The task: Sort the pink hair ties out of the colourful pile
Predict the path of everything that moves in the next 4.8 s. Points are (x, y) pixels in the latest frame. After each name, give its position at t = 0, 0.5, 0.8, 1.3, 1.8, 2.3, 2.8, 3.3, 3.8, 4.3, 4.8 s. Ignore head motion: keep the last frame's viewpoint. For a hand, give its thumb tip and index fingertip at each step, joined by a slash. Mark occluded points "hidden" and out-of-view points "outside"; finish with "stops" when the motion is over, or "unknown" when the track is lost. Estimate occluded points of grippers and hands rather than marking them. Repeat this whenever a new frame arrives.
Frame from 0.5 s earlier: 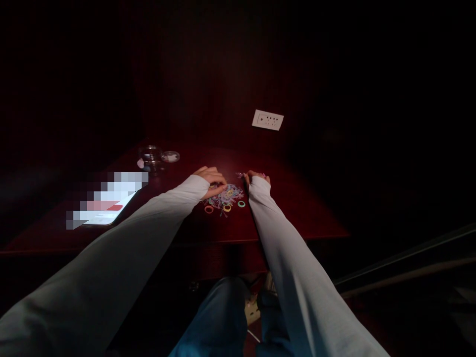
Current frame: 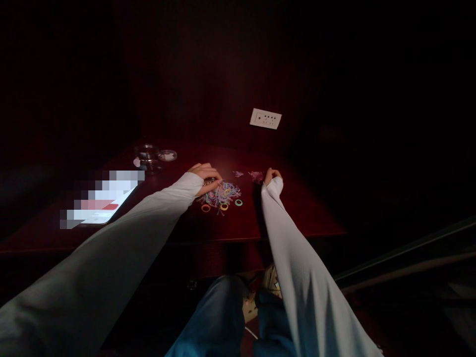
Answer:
pink hair tie: hidden hidden hidden hidden hidden (222, 187) (226, 180) (224, 178) (225, 178) stops
left hand: (221, 181)/(220, 184) (220, 192)/(225, 181) (223, 190)/(224, 188) (220, 173)/(219, 179) (218, 178)/(217, 181) (219, 178)/(218, 182) (223, 183)/(221, 183) (225, 182)/(222, 184) (224, 180)/(220, 183) (224, 180)/(221, 183) (226, 186)/(221, 187)
right hand: (269, 167)/(264, 174) (253, 169)/(252, 179) (241, 178)/(243, 185) (237, 181)/(240, 188) (217, 188)/(221, 187) (218, 190)/(220, 188) (225, 178)/(225, 181) (222, 176)/(221, 177) (224, 172)/(226, 176) (229, 171)/(226, 181) (224, 172)/(228, 181)

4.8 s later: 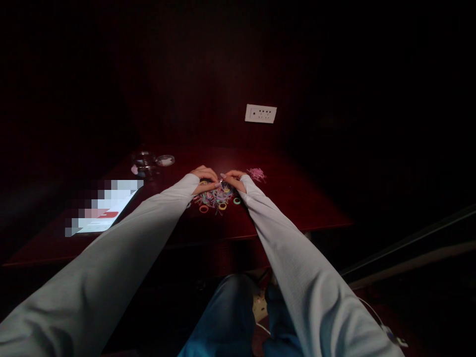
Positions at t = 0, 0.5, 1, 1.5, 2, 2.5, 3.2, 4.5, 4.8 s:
pink hair tie: (222, 178) (241, 163) (263, 169) (262, 167) (262, 165) hidden hidden hidden hidden
left hand: (221, 185)/(217, 187) (221, 185)/(215, 188) (220, 186)/(216, 188) (218, 187)/(215, 188) (213, 174)/(209, 173) (217, 188)/(217, 183) (215, 186)/(215, 185) (217, 200)/(221, 180) (215, 195)/(220, 181)
right hand: (216, 171)/(223, 180) (241, 158)/(240, 167) (264, 166)/(264, 172) (278, 166)/(274, 166) (266, 167)/(261, 166) (221, 196)/(222, 181) (225, 186)/(225, 185) (221, 185)/(221, 183) (220, 185)/(223, 184)

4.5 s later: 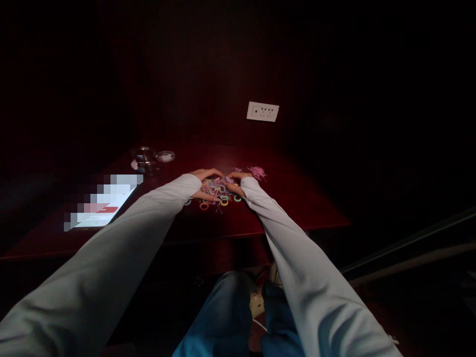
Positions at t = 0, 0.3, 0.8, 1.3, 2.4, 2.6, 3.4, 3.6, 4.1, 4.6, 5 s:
left hand: (217, 197)/(222, 177) (216, 192)/(221, 179) (218, 196)/(223, 176) (220, 197)/(227, 179) (221, 177)/(221, 173) (221, 176)/(221, 172) (219, 173)/(219, 173) (217, 170)/(216, 171) (206, 157)/(207, 162) (207, 170)/(206, 171) (215, 181)/(212, 177)
right hand: (222, 183)/(222, 181) (221, 183)/(224, 182) (223, 188)/(224, 179) (237, 193)/(233, 180) (226, 181)/(230, 183) (226, 181)/(229, 184) (228, 181)/(230, 181) (233, 175)/(233, 178) (238, 173)/(235, 176) (231, 181)/(227, 178) (219, 191)/(215, 180)

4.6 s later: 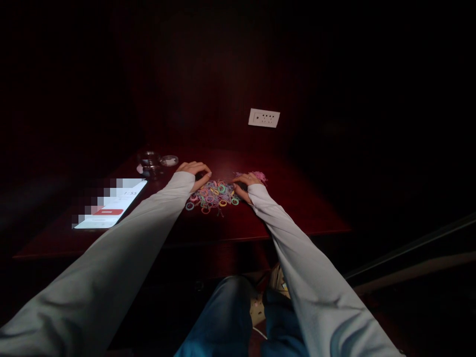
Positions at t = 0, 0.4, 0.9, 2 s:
left hand: (210, 175)/(209, 176) (217, 186)/(215, 182) (217, 192)/(216, 187) (218, 180)/(214, 185)
right hand: (233, 185)/(229, 183) (221, 195)/(218, 185) (228, 182)/(227, 182) (230, 182)/(227, 184)

